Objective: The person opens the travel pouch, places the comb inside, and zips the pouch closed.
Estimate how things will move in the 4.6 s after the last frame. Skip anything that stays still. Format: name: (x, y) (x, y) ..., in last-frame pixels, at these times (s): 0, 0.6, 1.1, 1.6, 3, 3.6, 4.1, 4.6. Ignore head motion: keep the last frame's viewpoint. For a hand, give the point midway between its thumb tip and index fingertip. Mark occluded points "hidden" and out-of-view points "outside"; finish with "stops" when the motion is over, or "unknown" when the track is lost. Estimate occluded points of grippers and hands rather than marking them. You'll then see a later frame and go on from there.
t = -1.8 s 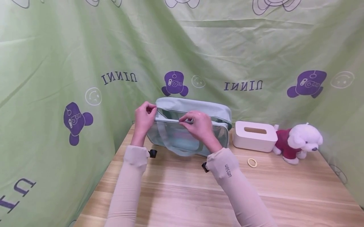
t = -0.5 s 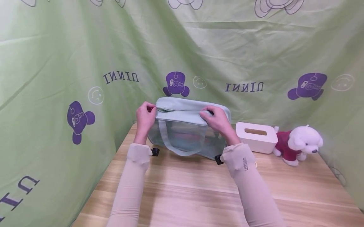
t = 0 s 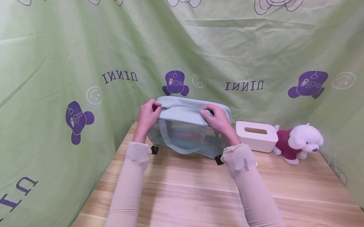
left hand: (160, 106) (163, 102) (175, 103) (178, 104) (197, 109) (178, 116) stops
right hand: (202, 112) (203, 112) (202, 112) (201, 123) (201, 123) (198, 112) (195, 115) (195, 116)

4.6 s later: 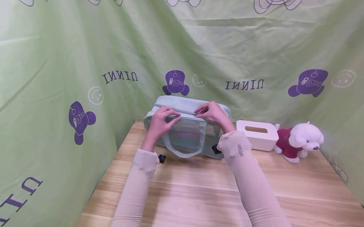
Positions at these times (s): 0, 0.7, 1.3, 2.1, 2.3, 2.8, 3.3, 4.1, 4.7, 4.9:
right hand: (196, 116) (196, 117) (196, 115) (196, 115) (195, 118) (195, 117) (196, 118) (204, 111) (215, 112) (219, 111)

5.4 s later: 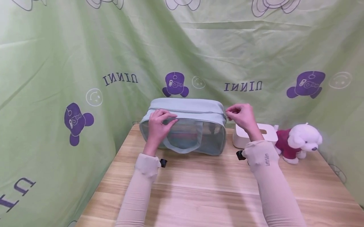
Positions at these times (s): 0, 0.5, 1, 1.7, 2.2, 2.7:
right hand: (228, 113) (231, 115) (233, 121) (230, 128) stops

